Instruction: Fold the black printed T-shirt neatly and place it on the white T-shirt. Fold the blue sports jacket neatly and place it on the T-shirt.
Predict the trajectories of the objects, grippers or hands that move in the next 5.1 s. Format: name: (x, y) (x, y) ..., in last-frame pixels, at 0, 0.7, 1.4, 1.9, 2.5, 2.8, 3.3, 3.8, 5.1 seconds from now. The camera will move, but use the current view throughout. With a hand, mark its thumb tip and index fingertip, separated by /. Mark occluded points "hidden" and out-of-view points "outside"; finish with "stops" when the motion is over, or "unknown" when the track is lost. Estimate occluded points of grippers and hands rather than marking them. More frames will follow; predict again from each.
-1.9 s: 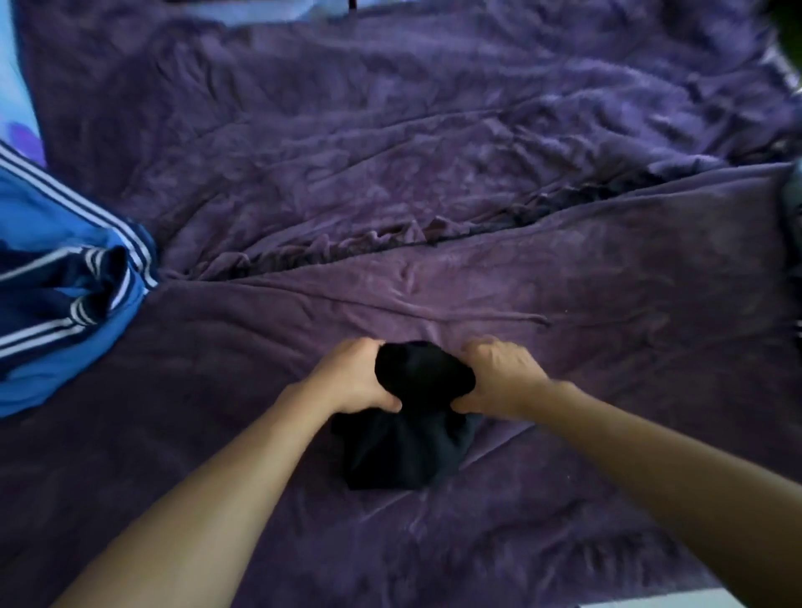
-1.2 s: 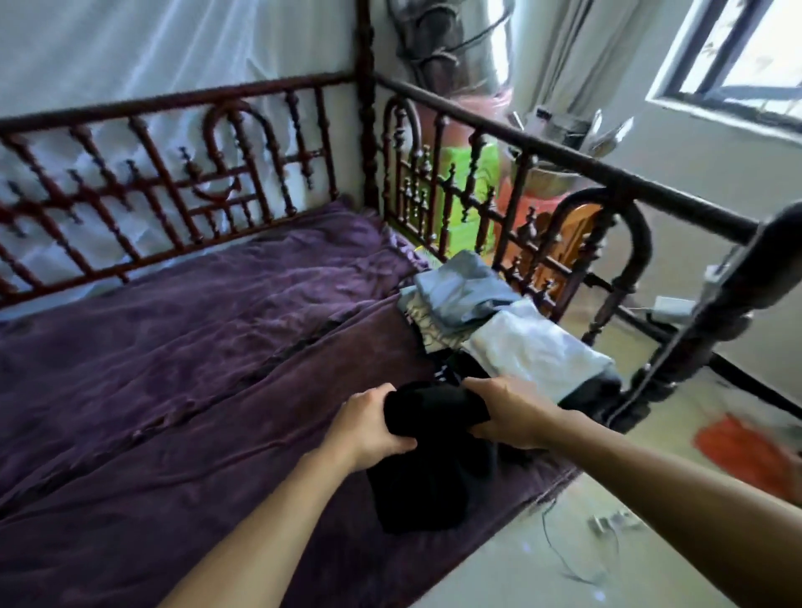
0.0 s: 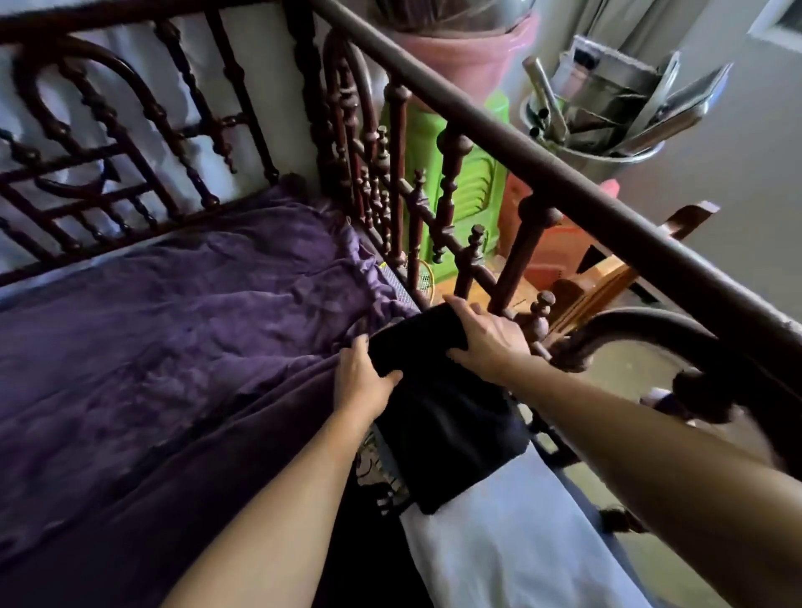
black T-shirt: (445, 404) (421, 390) stops
left hand: (403, 373)/(371, 341) (423, 443)/(414, 405) outside unknown
right hand: (451, 354)/(449, 295) (438, 412)/(435, 382) outside unknown

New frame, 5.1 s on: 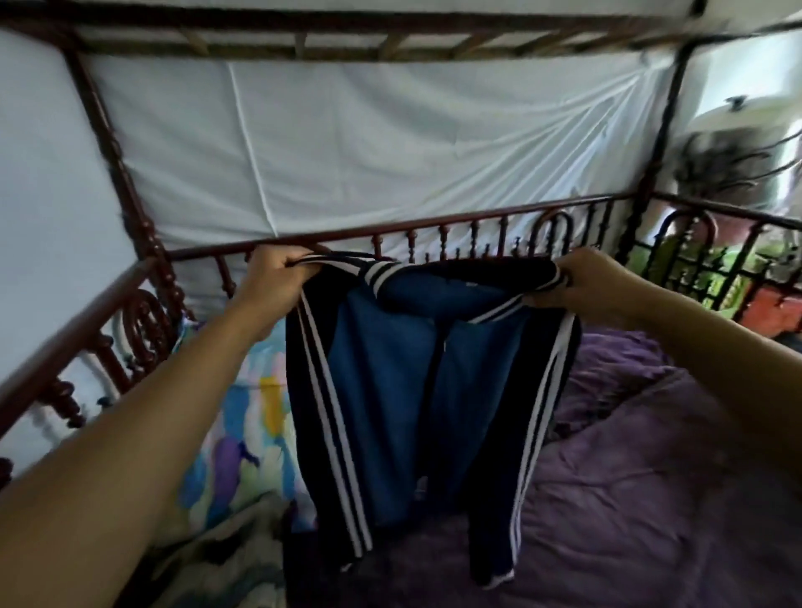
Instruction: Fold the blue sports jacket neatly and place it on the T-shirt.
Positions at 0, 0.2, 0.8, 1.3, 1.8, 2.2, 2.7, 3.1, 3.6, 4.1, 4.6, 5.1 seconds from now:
blue sports jacket with white stripes: (432, 395) (467, 376) (594, 474) (711, 492) (723, 514) (689, 531) (676, 523) (673, 522) (654, 524) (677, 519) (694, 524) (730, 525)
left hand: (321, 266)/(331, 270) (318, 167)/(315, 191) (531, 312)/(538, 307) (683, 368)/(683, 371) (715, 413)/(707, 412) (616, 493)/(595, 474) (552, 425)/(548, 435) (550, 478)/(526, 465) (531, 479)/(509, 473) outside outside outside
right hand: (527, 307)/(547, 304) (563, 231)/(566, 225) (740, 417)/(753, 410) outside outside (722, 479)/(706, 466) (638, 419)/(639, 419) (619, 436)/(607, 422) (623, 447)/(613, 426) (742, 588)/(712, 557) outside outside

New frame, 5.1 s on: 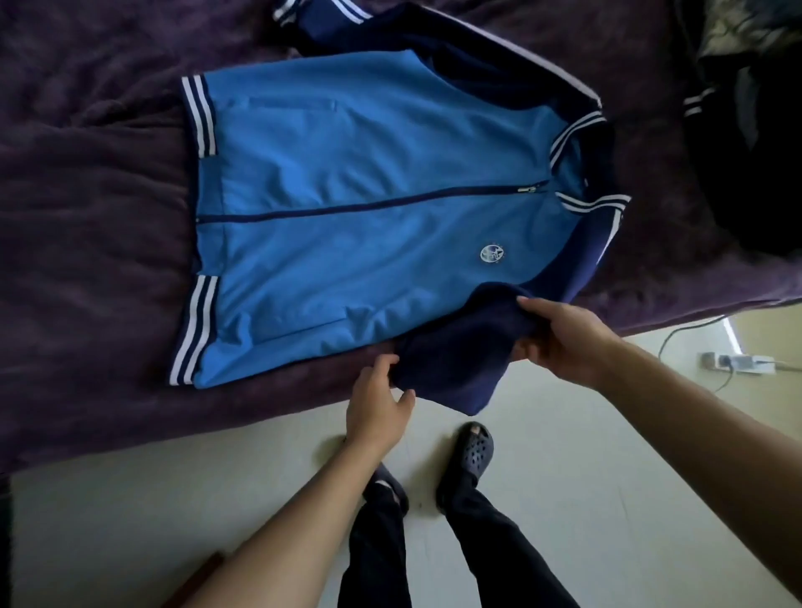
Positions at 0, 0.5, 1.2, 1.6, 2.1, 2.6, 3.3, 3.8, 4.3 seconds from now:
blue sports jacket with white stripes: (401, 207) (410, 206) (397, 197) (412, 193) (390, 198) (379, 198) (383, 203) (383, 203) (390, 152)
left hand: (412, 388)/(400, 365) (436, 350)/(416, 337) (444, 368)/(405, 317) (238, 293)/(232, 299) (259, 324)/(243, 279) (183, 257)/(178, 238) (290, 326)/(276, 286) (258, 345)/(273, 297) (208, 192)/(210, 195)
right hand: (513, 306)/(513, 314) (483, 298)/(498, 286) (488, 256)/(489, 215) (470, 291)/(454, 247) (475, 276)/(479, 281) (403, 283)/(397, 279) (445, 271)/(443, 238) (453, 339)/(418, 283) (435, 188)/(432, 186)

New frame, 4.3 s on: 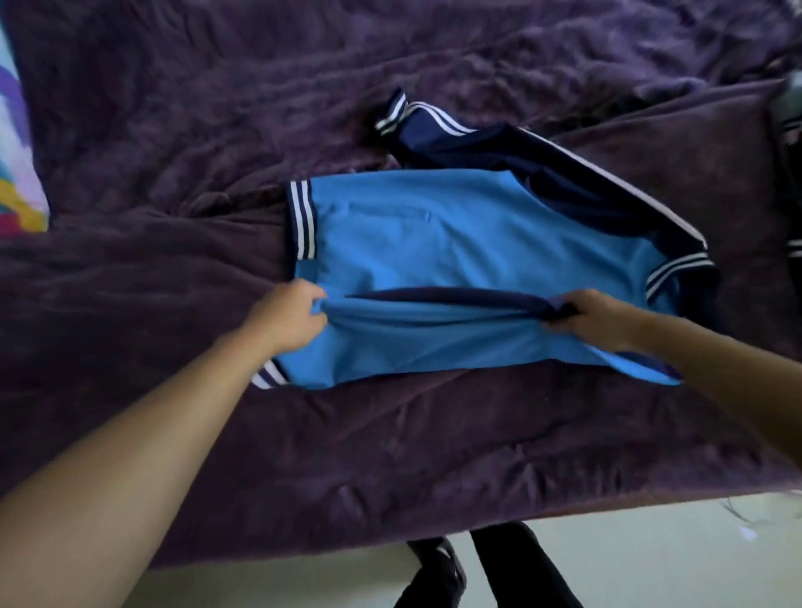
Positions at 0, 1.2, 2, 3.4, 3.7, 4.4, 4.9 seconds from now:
blue sports jacket with white stripes: (489, 276) (491, 262) (491, 269) (456, 232) (422, 243) (415, 255) (396, 241)
left hand: (319, 316)/(319, 317) (421, 144)/(442, 126) (316, 326)/(321, 310) (367, 222)/(376, 220) (412, 267)/(415, 245) (429, 296)/(429, 277) (347, 276)/(345, 255)
right hand: (544, 330)/(544, 331) (515, 187)/(504, 177) (519, 322)/(499, 295) (466, 260)/(479, 216) (488, 255)/(483, 227) (521, 221)/(542, 209) (421, 207)/(457, 167)

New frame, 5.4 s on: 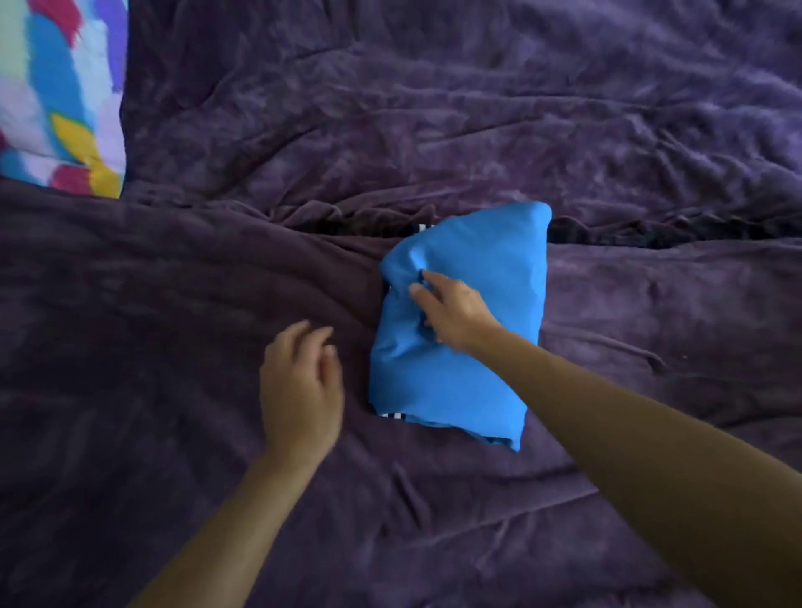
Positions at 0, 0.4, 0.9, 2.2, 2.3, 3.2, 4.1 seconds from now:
blue sports jacket with white stripes: (464, 326) (471, 327) (471, 327) outside outside hidden outside
left hand: (325, 347)/(328, 329) (435, 369)/(426, 323) (442, 321)/(429, 282) outside outside unknown
right hand: (411, 289)/(423, 272) (473, 286)/(481, 245) (490, 269)/(517, 233) outside unknown

